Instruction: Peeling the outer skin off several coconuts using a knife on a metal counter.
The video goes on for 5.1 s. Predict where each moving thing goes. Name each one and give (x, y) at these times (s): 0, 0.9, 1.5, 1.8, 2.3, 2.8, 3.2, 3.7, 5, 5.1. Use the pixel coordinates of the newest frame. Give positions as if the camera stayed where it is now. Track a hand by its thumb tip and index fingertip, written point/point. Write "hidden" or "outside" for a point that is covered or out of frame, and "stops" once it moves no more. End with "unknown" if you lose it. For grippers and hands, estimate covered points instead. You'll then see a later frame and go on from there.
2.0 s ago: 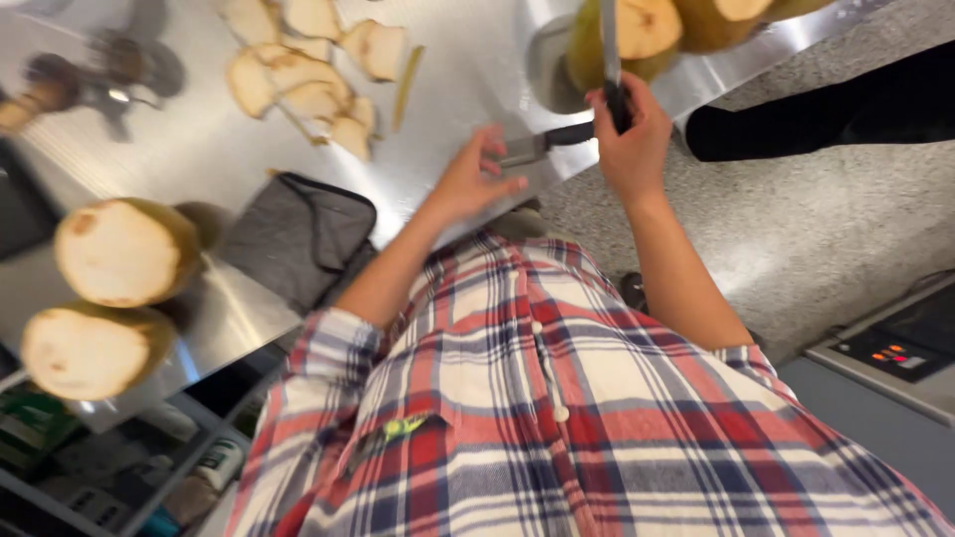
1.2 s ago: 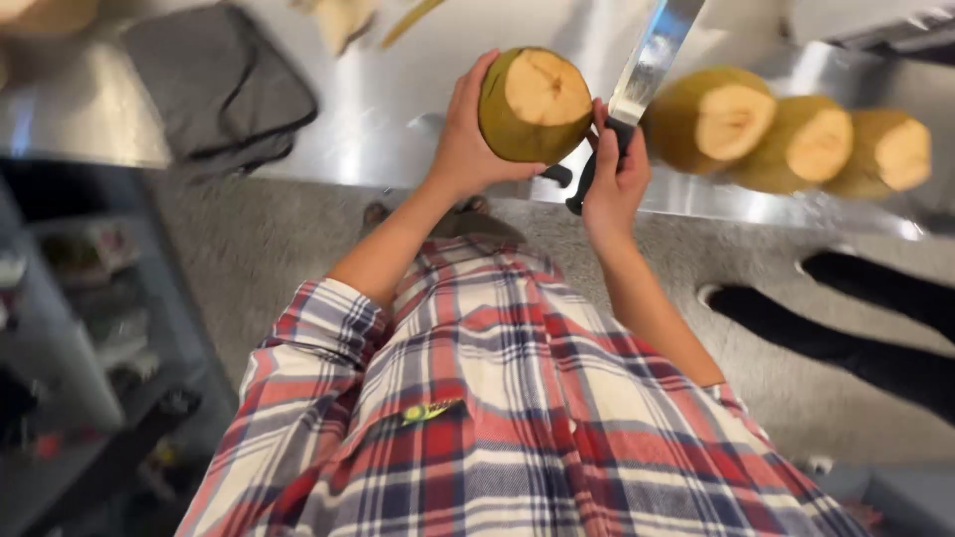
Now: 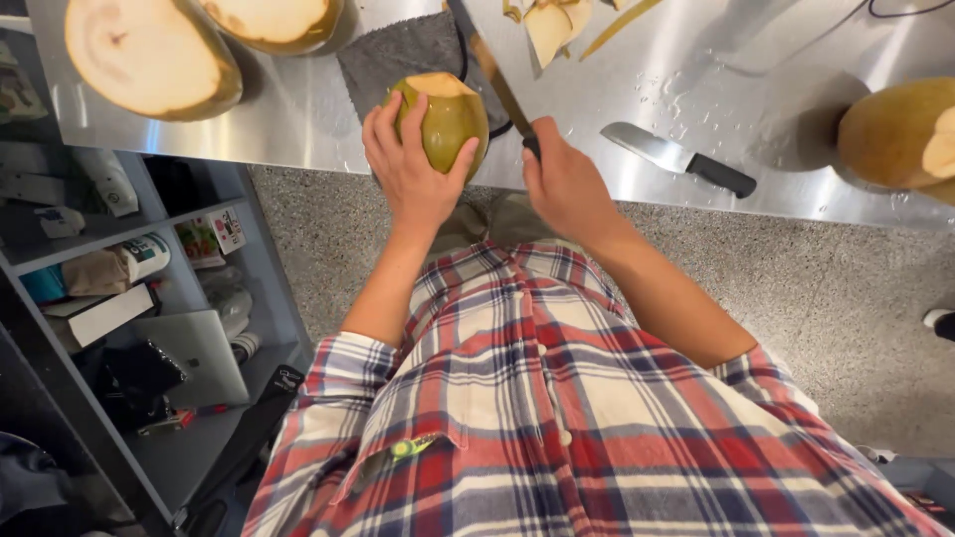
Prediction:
long knife with black handle: (495, 78) (495, 108) (487, 92) (479, 85) (476, 102) (490, 100) (527, 96) (488, 95) (473, 79) (484, 98)
green coconut: (440, 127) (447, 111) (452, 103) (448, 98) (424, 102) (409, 114) (452, 124) (455, 115) (444, 95) (431, 95)
left hand: (474, 144)/(419, 97) (484, 130)/(451, 96) (479, 126)/(448, 90) (473, 124)/(442, 86) (442, 120)/(411, 81) (423, 137)/(367, 73) (462, 138)/(422, 80) (493, 153)/(466, 104) (465, 130)/(436, 86) (447, 118)/(417, 72)
right hand: (525, 154)/(535, 135) (539, 177)/(546, 161) (527, 163)/(531, 133) (505, 137)/(515, 117) (515, 175)/(521, 145) (496, 151)/(489, 132) (524, 154)/(522, 144) (524, 172)/(534, 150) (498, 137)/(505, 102) (516, 167)/(526, 143)

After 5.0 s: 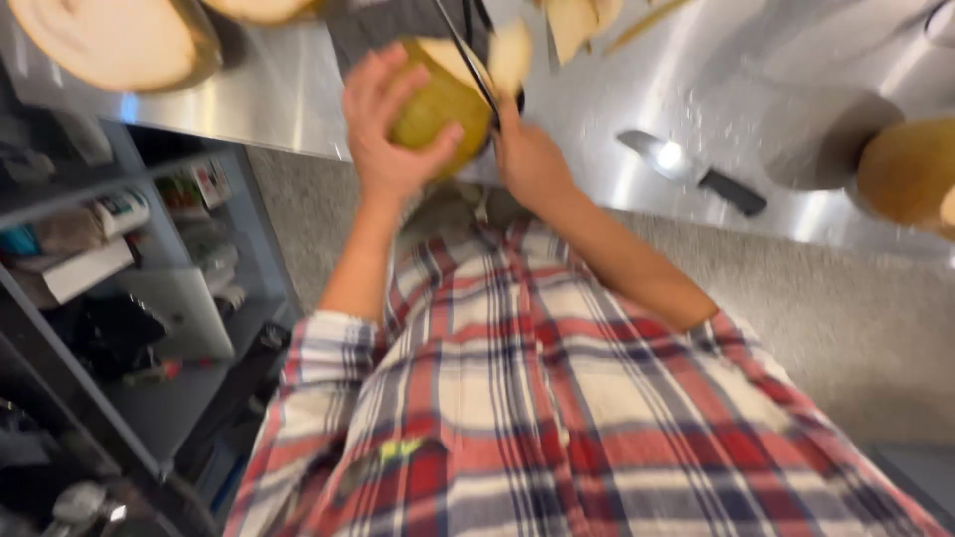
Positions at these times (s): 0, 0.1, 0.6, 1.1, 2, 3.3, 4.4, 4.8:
long knife with black handle: (473, 67) (485, 87) (536, 84) (538, 86) (476, 75) (492, 73) (530, 84) (473, 87)
green coconut: (436, 104) (421, 103) (427, 116) (450, 118) (447, 107) (445, 89) (434, 120) (437, 118)
left hand: (458, 134)/(429, 86) (439, 120)/(409, 67) (440, 158)/(404, 104) (480, 174)/(410, 75) (487, 140)/(449, 77) (478, 129)/(445, 60) (446, 147)/(384, 66) (465, 140)/(422, 96)
right hand: (496, 135)/(506, 97) (512, 167)/(525, 141) (526, 120)/(527, 103) (529, 137)/(525, 124) (510, 148)/(521, 133) (513, 131)/(526, 100) (524, 132)/(521, 111) (504, 155)/(513, 134)

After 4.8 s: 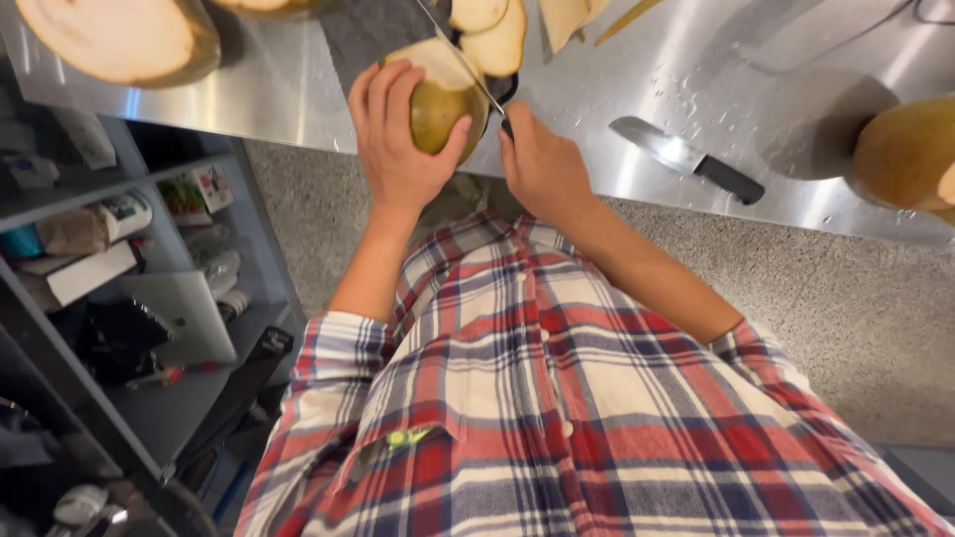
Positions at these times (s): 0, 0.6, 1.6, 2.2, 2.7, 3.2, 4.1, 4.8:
long knife with black handle: (470, 72) (468, 55) (476, 65) (485, 74) (522, 56) (530, 77) (492, 56) (496, 64)
green coconut: (434, 101) (436, 91) (434, 83) (431, 84) (399, 107) (443, 100) (450, 83) (454, 73)
left hand: (463, 124)/(420, 78) (469, 113)/(436, 66) (468, 109)/(440, 59) (451, 109)/(424, 55) (397, 163)/(359, 102) (477, 159)/(390, 44) (496, 123)/(434, 48) (494, 116)/(436, 37)
right hand: (502, 140)/(511, 118) (510, 134)/(520, 121) (536, 153)/(533, 138) (517, 148)/(529, 122) (515, 89)/(511, 73) (525, 126)/(521, 105) (519, 143)/(532, 125) (527, 144)/(537, 128)

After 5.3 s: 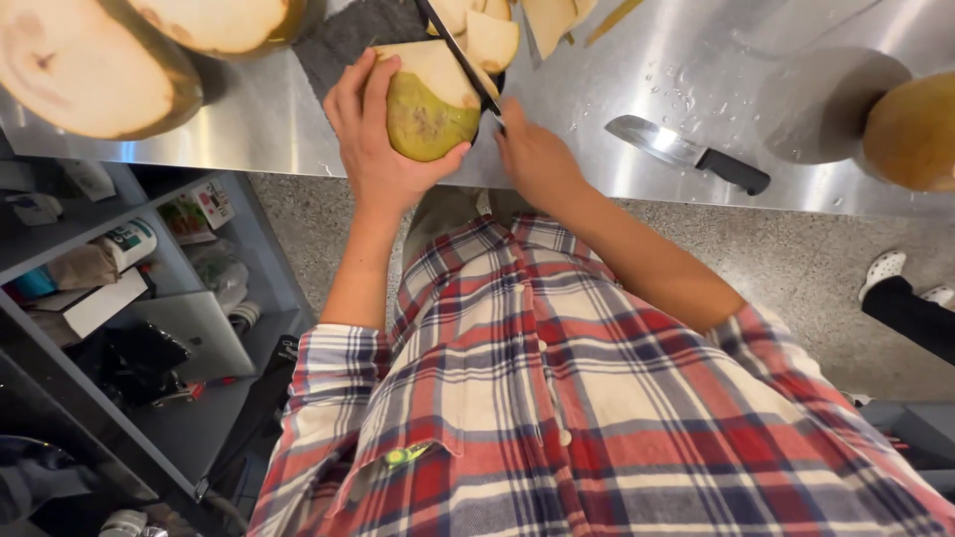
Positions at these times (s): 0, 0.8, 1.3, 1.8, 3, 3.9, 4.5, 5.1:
long knife with black handle: (469, 72) (476, 63) (493, 70) (451, 76) (465, 89) (488, 71) (472, 61) outside
green coconut: (424, 100) (395, 143) (405, 155) (421, 130) (417, 128) (380, 160) (350, 172) (352, 173)
left hand: (461, 141)/(394, 63) (421, 196)/(340, 114) (441, 195)/(342, 99) (466, 150)/(403, 99) (459, 150)/(411, 100) (397, 211)/(334, 146) (395, 208)/(305, 153) (379, 212)/(296, 161)
right hand: (495, 136)/(504, 107) (500, 135)/(517, 111) (496, 128)/(488, 107) (487, 154)/(498, 130) (503, 157)/(511, 138) (465, 122)/(479, 103) (437, 140)/(459, 105) (634, 17)/(663, 2)

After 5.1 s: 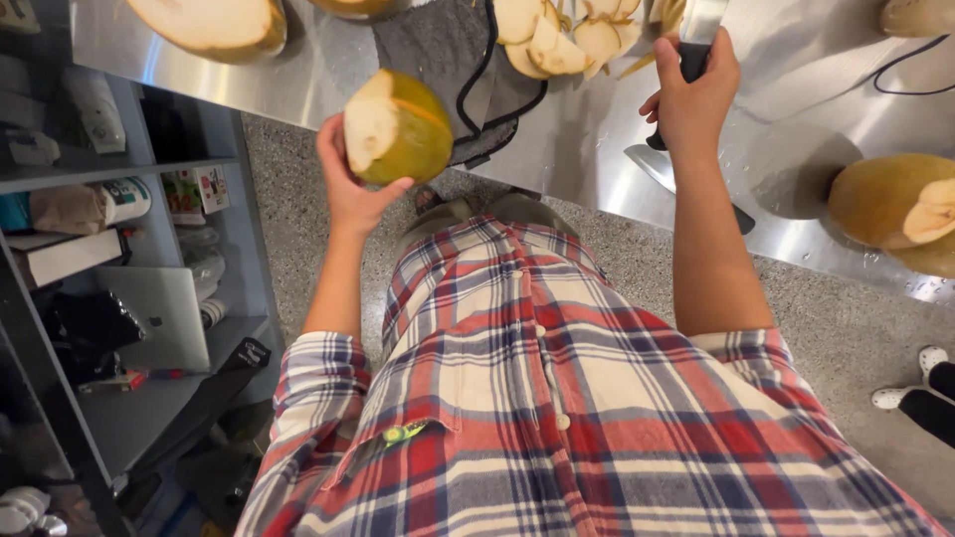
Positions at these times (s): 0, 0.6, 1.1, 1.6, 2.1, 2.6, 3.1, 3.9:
long knife with black handle: (698, 30) (534, 89) (573, 95) outside outside outside outside (952, 233)
green coconut: (397, 130) (440, 148) (505, 141) (530, 24) outside outside stops
left hand: (409, 178)/(340, 119) (464, 203)/(384, 119) (488, 137)/(452, 108) (492, 42)/(479, 26) outside outside (826, 206)/(816, 166) (894, 153)/(873, 152)
right hand: (664, 45)/(688, 39) (510, 153)/(513, 137) (563, 157)/(557, 135) (610, 56)/(603, 32) outside outside (933, 222)/outside (882, 254)/(872, 251)

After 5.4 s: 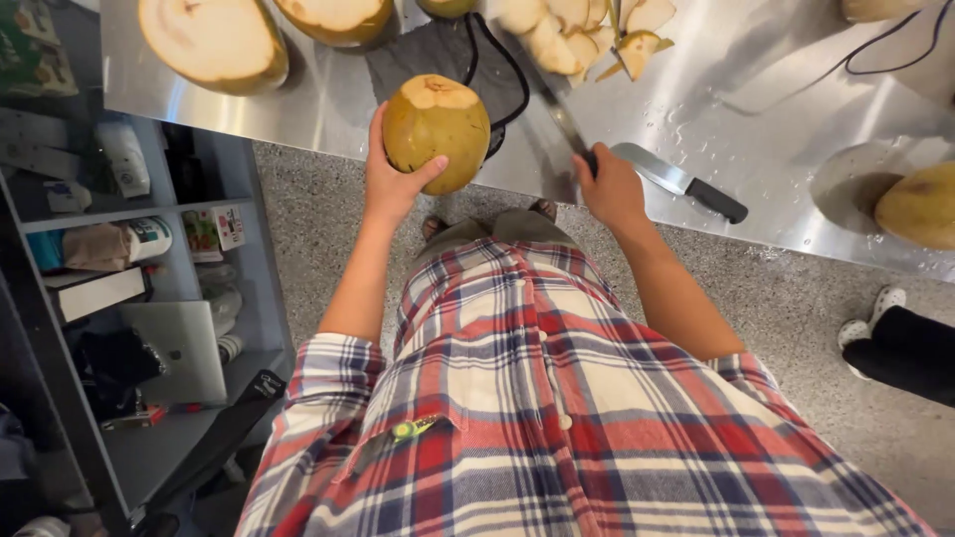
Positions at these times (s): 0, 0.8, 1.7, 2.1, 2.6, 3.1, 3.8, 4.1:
long knife with black handle: (555, 104) (485, 82) (528, 99) (525, 91) (532, 103) (518, 94) (517, 108) (509, 113)
yellow-green coconut: (436, 134) (424, 141) (501, 117) (514, 112) (515, 105) (508, 99) (506, 100) (497, 110)
gray cloth with black trim: (448, 67) (446, 75) (472, 80) stops
pile of pale coconut husk slices: (582, 33) (612, 33) stops
left hand: (444, 163)/(389, 102) (422, 178)/(377, 115) (518, 149)/(474, 95) (532, 146)/(505, 100) (534, 139)/(509, 98) (529, 132)/(501, 93) (515, 133)/(490, 88) (504, 142)/(476, 96)
right hand: (574, 157)/(590, 162) (513, 138)/(525, 127) (557, 173)/(564, 151) (575, 165)/(582, 150) (588, 168)/(590, 150) (562, 150)/(567, 134) (551, 155)/(558, 139) (544, 167)/(551, 146)

